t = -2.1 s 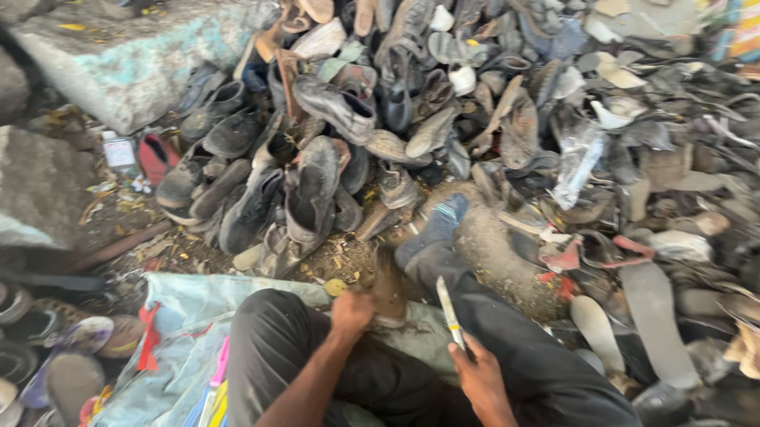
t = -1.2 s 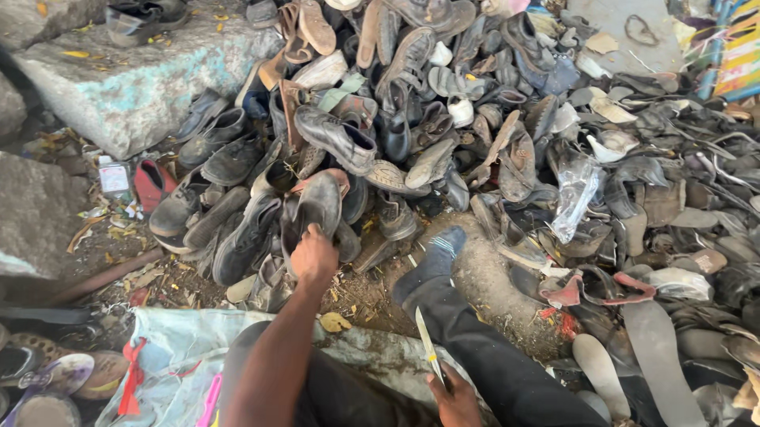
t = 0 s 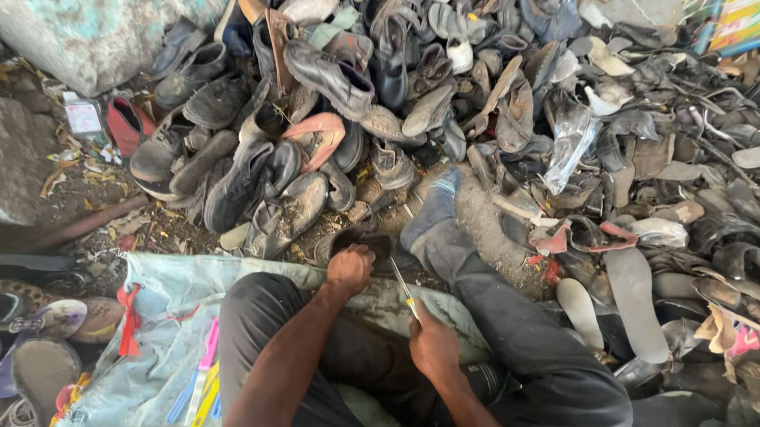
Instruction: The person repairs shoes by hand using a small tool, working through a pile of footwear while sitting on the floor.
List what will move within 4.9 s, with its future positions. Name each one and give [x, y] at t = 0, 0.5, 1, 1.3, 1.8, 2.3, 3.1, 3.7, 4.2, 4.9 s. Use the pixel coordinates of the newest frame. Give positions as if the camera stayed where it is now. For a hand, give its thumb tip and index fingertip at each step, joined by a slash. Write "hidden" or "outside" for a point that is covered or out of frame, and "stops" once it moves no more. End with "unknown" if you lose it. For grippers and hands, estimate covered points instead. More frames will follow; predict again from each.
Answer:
knife with yellow-banded handle: [408, 297] [391, 287] [391, 298] [386, 284] [367, 293] [351, 308] [378, 299] [392, 317] [397, 319] [407, 344]
worn dark leather shoe: [362, 247] [364, 250] [368, 252] [366, 248] [370, 249] [373, 251] [378, 251] [397, 264] [407, 261] [416, 276]
left hand: [368, 267]/[367, 264] [370, 271]/[367, 268] [371, 265]/[367, 264] [369, 267]/[368, 260] [370, 260]/[367, 258] [370, 253]/[366, 250] [370, 278]/[368, 274] [398, 281]/[389, 278] [407, 272]/[405, 279] [412, 274]/[410, 280]
right hand: [411, 321]/[418, 299] [393, 312]/[398, 291] [390, 308]/[390, 294] [391, 300]/[386, 301] [368, 303]/[362, 306] [355, 314]/[347, 315] [378, 312]/[370, 312] [391, 330]/[389, 325] [391, 337]/[395, 330] [397, 353]/[403, 343]

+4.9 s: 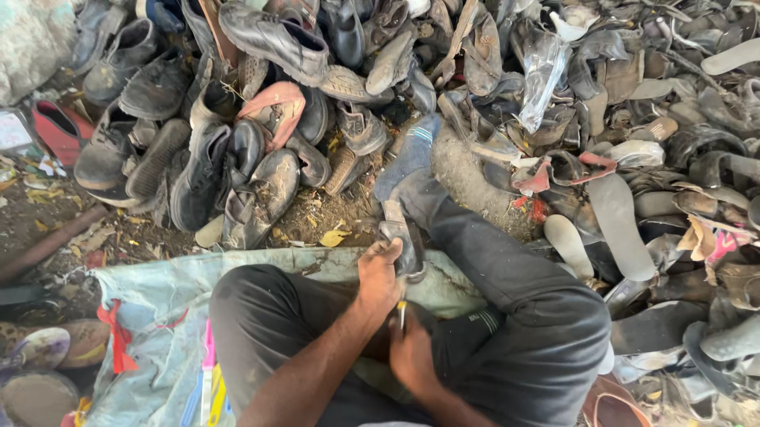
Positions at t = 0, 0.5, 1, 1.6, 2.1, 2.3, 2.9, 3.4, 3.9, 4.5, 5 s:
knife with yellow-banded handle: [401, 308] [393, 296] [385, 286] [414, 269] [405, 249] [406, 256] [388, 256] [383, 258] [383, 279] [381, 288] [387, 267]
worn dark leather shoe: [401, 243] [404, 244] [415, 232] [382, 250] [373, 236] [373, 235] [366, 237] stops
left hand: [397, 240]/[396, 246] [389, 237]/[390, 239] [400, 255]/[409, 236] [392, 263]/[388, 256] [382, 234]/[373, 234] [381, 231]/[372, 234] [378, 230]/[372, 230] [373, 226]/[369, 231] [368, 225]/[362, 232] [349, 236]/[346, 236] [365, 261]/[357, 255]
right hand: [393, 319]/[397, 308] [389, 288]/[383, 284] [378, 289]/[377, 284] [408, 284]/[411, 273] [403, 257]/[403, 246] [406, 270]/[409, 262] [389, 272]/[390, 269] [384, 276]/[382, 273] [381, 286]/[381, 279] [381, 302]/[383, 292] [387, 279]/[387, 274]

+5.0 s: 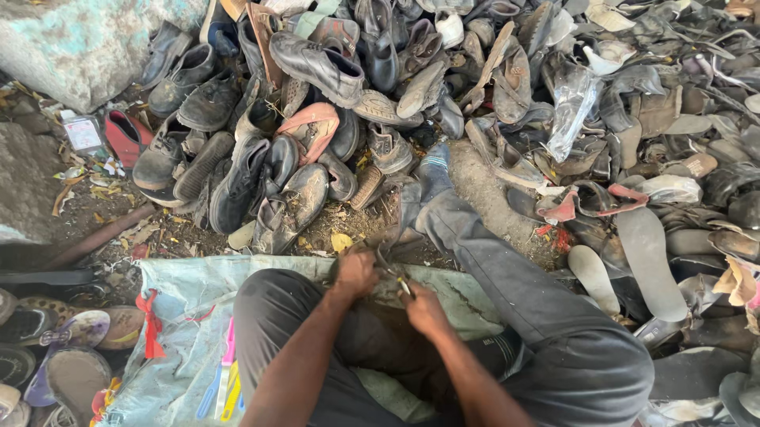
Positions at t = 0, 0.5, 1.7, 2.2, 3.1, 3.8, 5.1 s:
knife with yellow-banded handle: [401, 282] [398, 300] [357, 343] [394, 235] [521, 318] [434, 302] [452, 309]
worn dark leather shoe: [382, 251] [390, 245] [376, 252] [365, 249] [412, 242] [400, 224] [420, 224]
left hand: [381, 274]/[374, 268] [372, 262]/[376, 256] [353, 243]/[358, 236] [351, 247]/[356, 242] [401, 263]/[397, 260] [422, 248]/[420, 253] [412, 279]/[421, 264]
right hand: [400, 293]/[400, 289] [397, 309]/[396, 301] [360, 357]/[357, 355] [385, 261]/[401, 254] [521, 340]/[503, 340] [440, 323]/[439, 317] [458, 341]/[455, 324]

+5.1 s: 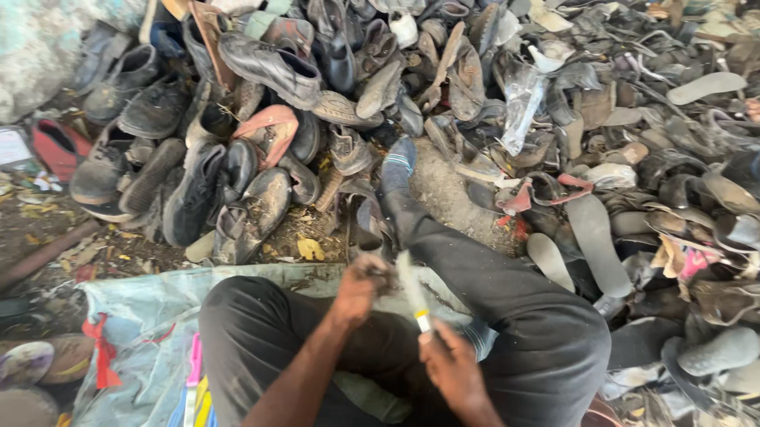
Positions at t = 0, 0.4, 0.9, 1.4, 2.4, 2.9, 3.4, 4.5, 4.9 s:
knife with yellow-banded handle: [419, 308] [459, 295] [446, 296] [414, 313] [364, 316] [377, 286] [355, 255] [410, 287] [423, 288]
worn dark leather shoe: [369, 231] [369, 231] [369, 231] [372, 232] [356, 248] [345, 253] [346, 241] [366, 253] [370, 250]
cut leather shoe upper: hidden hidden hidden hidden hidden [319, 223] [312, 226] [667, 306] hidden
left hand: [380, 282]/[388, 267] [391, 238]/[389, 216] [444, 240]/[445, 226] [388, 267]/[369, 242] [369, 251]/[367, 251] [343, 265]/[337, 264] [330, 272]/[326, 270] [482, 310]/[478, 261] [359, 273]/[354, 277]
right hand: [427, 339]/[423, 323] [458, 321]/[455, 308] [449, 323]/[443, 317] [418, 329]/[417, 324] [356, 326]/[358, 324] [374, 308]/[379, 292] [368, 271]/[362, 257] [430, 318]/[430, 306] [431, 307]/[433, 288]

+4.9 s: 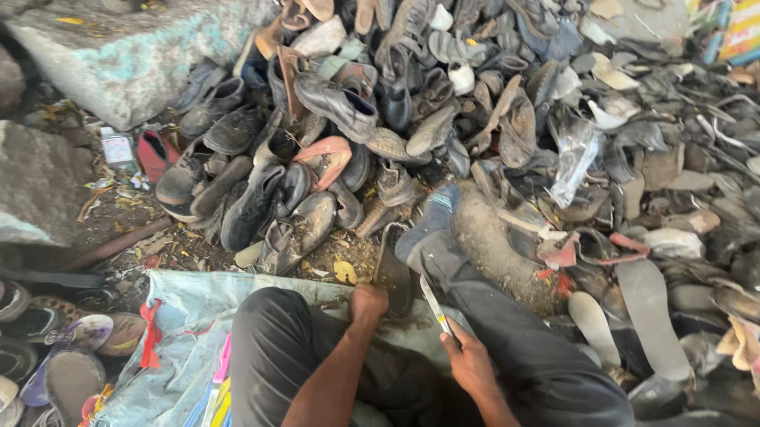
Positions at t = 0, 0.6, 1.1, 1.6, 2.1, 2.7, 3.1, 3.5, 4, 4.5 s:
knife with yellow-banded handle: [438, 314] [429, 308] [430, 303] [434, 302] [414, 312] [387, 269] [388, 276] [390, 283] [377, 282] [369, 287]
worn dark leather shoe: [393, 270] [10, 240] hidden hidden hidden hidden hidden hidden hidden hidden
dusty brown-black shoe: [299, 232] [299, 232] [303, 217] [333, 218] [362, 256] [355, 253] [356, 254] [356, 252] stops
left hand: [381, 291]/[375, 294] [110, 270]/[102, 274] [305, 232]/[280, 228] [331, 248]/[323, 241] [370, 269]/[364, 252] [372, 269]/[365, 261] [373, 266]/[365, 261] [373, 263]/[366, 256] stops
right hand: [443, 335]/[448, 316] [436, 333]/[439, 313] [436, 327]/[438, 310] [437, 326]/[442, 308] [418, 331]/[424, 311] [391, 291]/[395, 271] [394, 293]/[395, 274] [394, 294]/[393, 287] [381, 293]/[375, 291] [368, 303]/[368, 298]

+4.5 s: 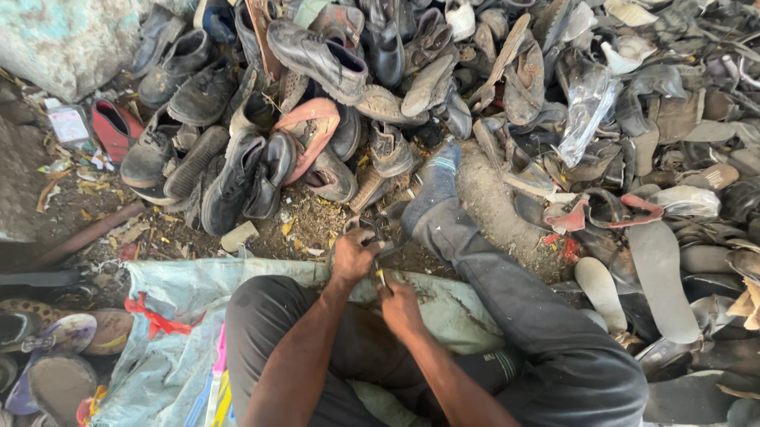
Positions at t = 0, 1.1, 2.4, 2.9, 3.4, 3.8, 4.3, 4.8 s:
knife with yellow-banded handle: [381, 276] [391, 302] [391, 292] [408, 278] [407, 301] [404, 300] [395, 315] [403, 307]
dusty brown-black shoe: [370, 237] [378, 253] [382, 262] [391, 255] [397, 256] [401, 258] [402, 257] [408, 258]
left hand: [381, 247]/[376, 240] [357, 260]/[363, 257] [377, 281]/[376, 274] [398, 275]/[391, 271] [406, 274]/[398, 270] [409, 268]/[399, 267] [398, 251]/[396, 250] [390, 269]/[395, 261]
right hand: [381, 294]/[381, 288] [395, 322]/[390, 313] [394, 304]/[390, 307] [411, 290]/[408, 289] [404, 312]/[402, 306] [397, 318]/[399, 311] [383, 329]/[392, 318] [394, 322]/[390, 319]

